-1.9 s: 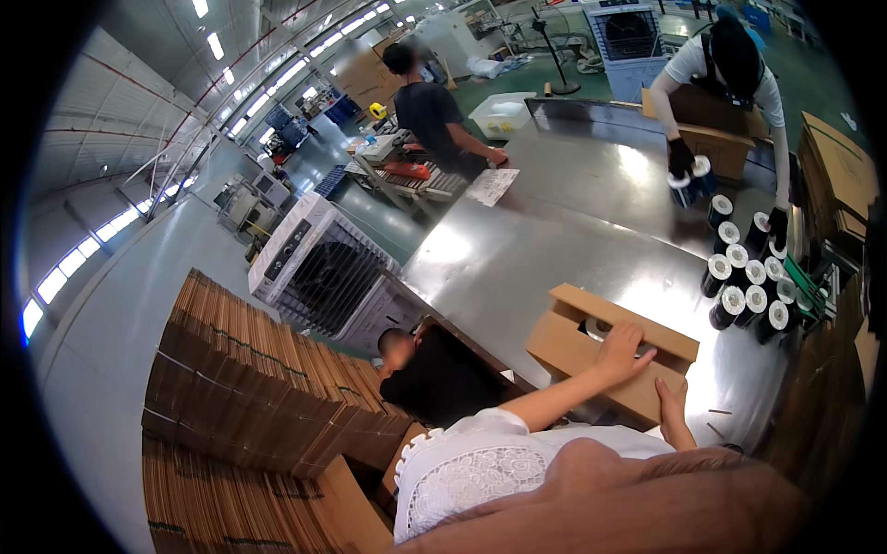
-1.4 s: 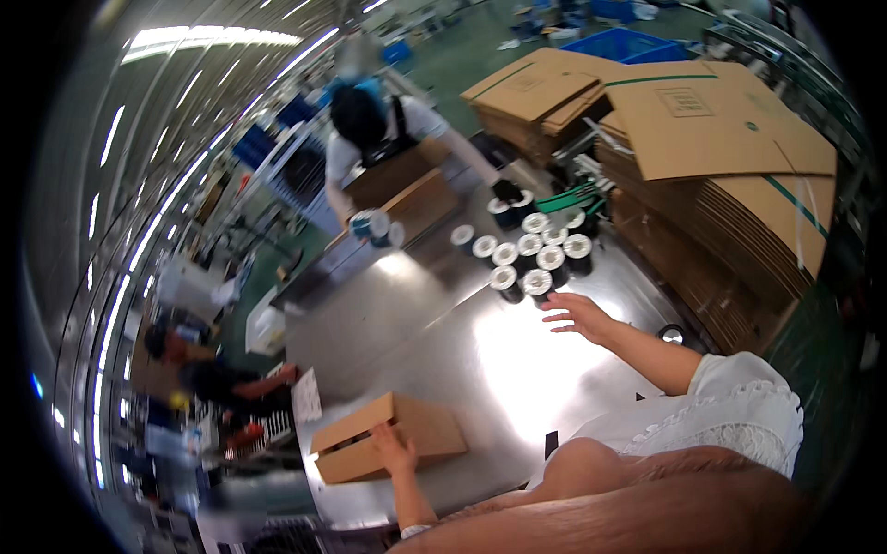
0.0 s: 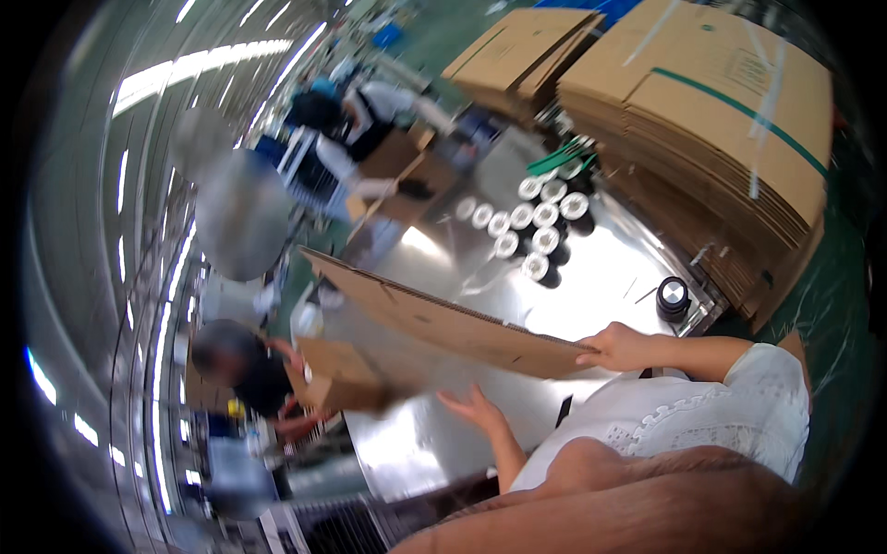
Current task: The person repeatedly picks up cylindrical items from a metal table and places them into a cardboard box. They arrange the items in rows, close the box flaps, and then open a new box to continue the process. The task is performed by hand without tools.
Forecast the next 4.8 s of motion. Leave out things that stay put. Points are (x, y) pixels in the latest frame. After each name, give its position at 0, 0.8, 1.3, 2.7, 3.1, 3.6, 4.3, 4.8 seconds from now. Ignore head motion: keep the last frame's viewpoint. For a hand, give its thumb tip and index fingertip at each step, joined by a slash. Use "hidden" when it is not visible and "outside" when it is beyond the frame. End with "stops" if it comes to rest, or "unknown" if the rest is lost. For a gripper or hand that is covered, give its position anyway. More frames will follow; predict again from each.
brown cardboard box: (443, 321) (526, 403) (519, 404) (534, 360) (521, 369) (527, 362) (547, 341) (552, 343)
left hand: (471, 388)/(439, 393) (469, 441)/(470, 442) (437, 453)/(439, 458) (474, 406)/(456, 391) (463, 422)/(436, 406) (451, 444)/(452, 446) (536, 425)/(542, 418) (524, 366)/(521, 355)
right hand: (580, 363)/(575, 350) (597, 341)/(587, 314) (617, 285)/(626, 299) (586, 347)/(567, 324) (584, 344)/(566, 326) (601, 289)/(608, 287) (583, 348)/(587, 341) (601, 300)/(592, 260)

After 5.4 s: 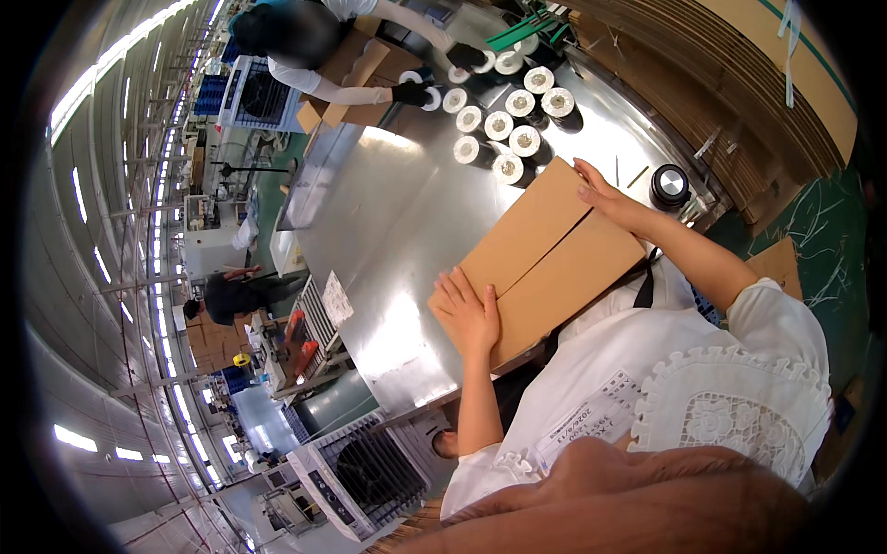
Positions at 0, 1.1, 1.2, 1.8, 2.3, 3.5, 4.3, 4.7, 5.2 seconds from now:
brown cardboard box: (541, 263) (550, 218) (544, 230) (555, 244) (550, 231) (567, 274) (587, 250) (548, 275) (548, 275)
pair of blue wrapped rolls: hidden hidden hidden (515, 154) (515, 154) (515, 154) (515, 154) (519, 151) (434, 194)
pair of blue wrapped rolls: hidden hidden hidden (547, 96) (547, 96) (547, 96) (547, 96) (563, 101) (562, 78)
left hand: (491, 283)/(458, 266) (476, 312)/(486, 300) (458, 319)/(470, 309) (456, 304)/(467, 301) (487, 293)/(478, 293) (507, 208)/(507, 227) (536, 159)/(514, 159) (538, 153)/(524, 159) (426, 215)/(431, 204)
right hand: (575, 191)/(575, 161) (470, 315)/(464, 292) (474, 352)/(472, 316) (620, 160)/(611, 148) (602, 163)/(623, 162) (627, 212)/(617, 186) (611, 153)/(613, 147) (580, 114)/(561, 91) (590, 94)/(577, 65)

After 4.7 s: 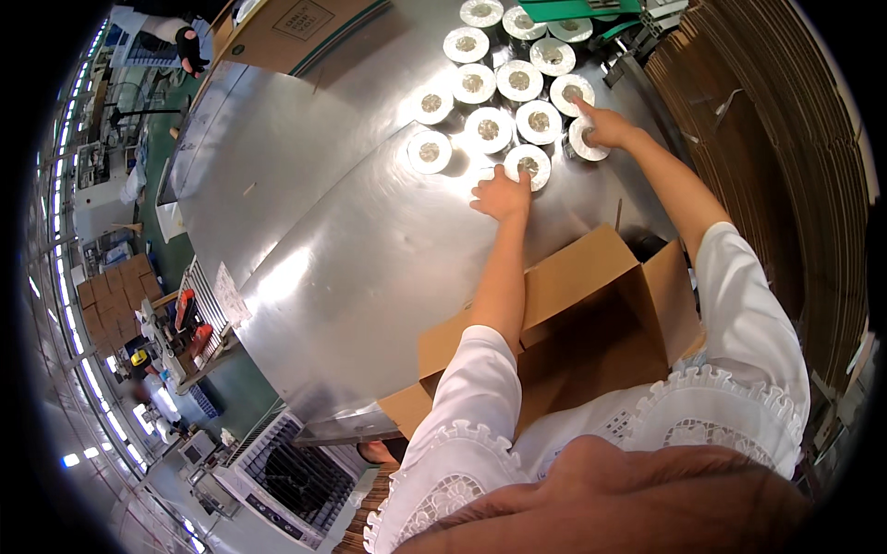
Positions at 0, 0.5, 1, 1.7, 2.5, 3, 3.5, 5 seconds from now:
pair of blue wrapped rolls: (507, 175) (410, 280) (481, 362) (466, 365) stops
pair of blue wrapped rolls: (581, 118) (634, 121) (555, 357) (500, 349) stops
pair of blue wrapped rolls: (459, 141) (459, 141) (459, 141) (459, 141) (435, 207) (566, 342) (544, 309) (529, 331)
pair of blue wrapped rolls: hidden (551, 103) (551, 103) (551, 103) (565, 138) (625, 164) (584, 323) (569, 311)
pair of blue wrapped rolls: hidden hidden hidden hidden hidden hidden (510, 135) (591, 197)
left hand: (526, 176)/(501, 175) (385, 300)/(389, 274) (489, 359)/(486, 352) (452, 193)/(437, 173) (435, 208)/(420, 191) (570, 339)/(565, 326) (547, 308)/(544, 297) (485, 142)/(490, 120)
right hand: (592, 139)/(575, 98) (655, 157)/(653, 108) (588, 368)/(560, 343) (544, 157)/(549, 133) (563, 150)/(567, 117) (661, 241)/(661, 186) (603, 341)/(585, 306) (603, 211)/(594, 180)

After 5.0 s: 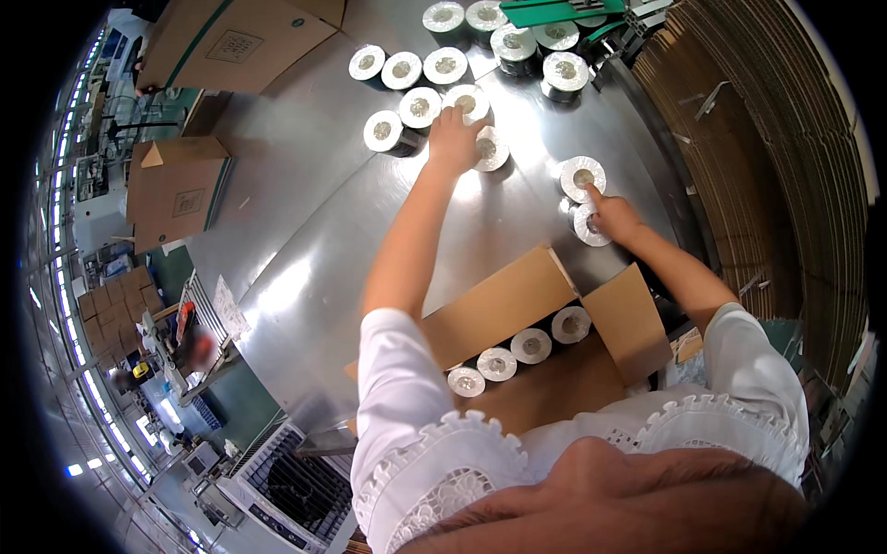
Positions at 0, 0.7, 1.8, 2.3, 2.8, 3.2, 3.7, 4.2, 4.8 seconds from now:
pair of blue wrapped rolls: (478, 127) (375, 291) (442, 380) (443, 392) stops
pair of blue wrapped rolls: (588, 202) (599, 185) (478, 373) stops
pair of blue wrapped rolls: hidden hidden (426, 139) (426, 139) (432, 123) (467, 180) (473, 413) (515, 342) (514, 340)
pair of blue wrapped rolls: hidden hidden (558, 118) (556, 127) (572, 171) (572, 166) (594, 198) (589, 332) (559, 333)
left hand: (479, 148)/(484, 126) (360, 313)/(359, 290) (447, 381)/(448, 376) (452, 397)/(450, 391) (446, 143)/(431, 115) (474, 171)/(454, 166) (442, 392)/(448, 374) (526, 340)/(522, 327) (522, 343)/(521, 333)
right hand: (599, 216)/(590, 185) (607, 203)/(605, 164) (506, 231)/(503, 213) (571, 145)/(554, 108) (582, 186)/(574, 155) (580, 180)/(571, 151) (600, 214)/(590, 188) (625, 329)/(616, 296) (553, 335)/(537, 313)

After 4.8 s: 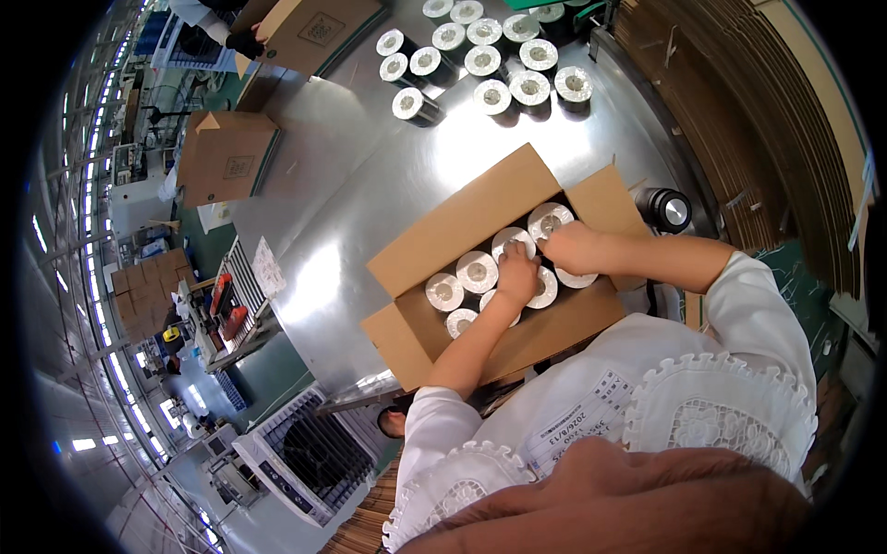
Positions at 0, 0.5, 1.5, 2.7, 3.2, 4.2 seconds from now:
pair of blue wrapped rolls: (513, 96) (513, 96) (420, 264) (429, 323) stops
pair of blue wrapped rolls: (556, 73) (556, 73) (621, 73) (467, 305) stops
pair of blue wrapped rolls: hidden hidden hidden (549, 52) (531, 69) (581, 164)
left hand: (535, 273)/(534, 264) (517, 118)/(500, 100) (399, 258)/(399, 240) (439, 279)/(421, 249) (438, 283)/(422, 254) (481, 113)/(464, 105)
right hand: (559, 252)/(544, 232) (589, 85)/(569, 55) (638, 113)/(645, 73) (580, 66)/(596, 59) (559, 67)/(571, 62) (589, 181)/(579, 152)

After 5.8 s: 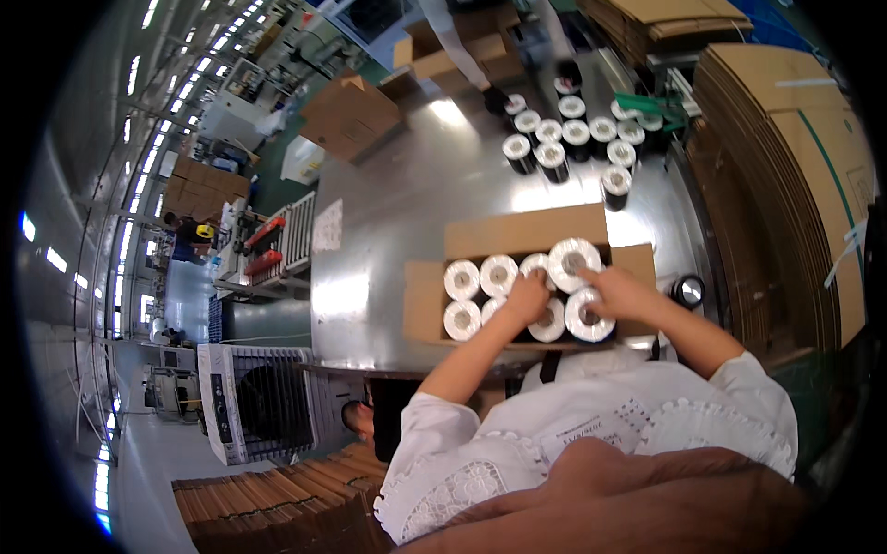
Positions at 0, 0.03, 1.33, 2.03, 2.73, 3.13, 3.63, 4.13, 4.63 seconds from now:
brown cardboard box: (527, 284) (527, 284) (527, 284) (521, 295) (523, 281) (508, 310) (392, 282) (342, 261) (342, 261)
left hand: (538, 307)/(539, 297) (539, 309)/(541, 300) (445, 311)/(431, 296) (424, 323)/(394, 309) (519, 237)/(508, 226) (552, 276)/(534, 262) (437, 294)/(408, 277) (524, 299)/(509, 280) (509, 338)/(497, 325)
right hand: (586, 310)/(577, 276) (589, 312)/(580, 276) (551, 335)/(540, 299) (640, 284)/(650, 285) (595, 314)/(614, 277) (584, 308)/(583, 306) (547, 290)/(541, 296) (724, 131)/(726, 129) (760, 123)/(759, 117)

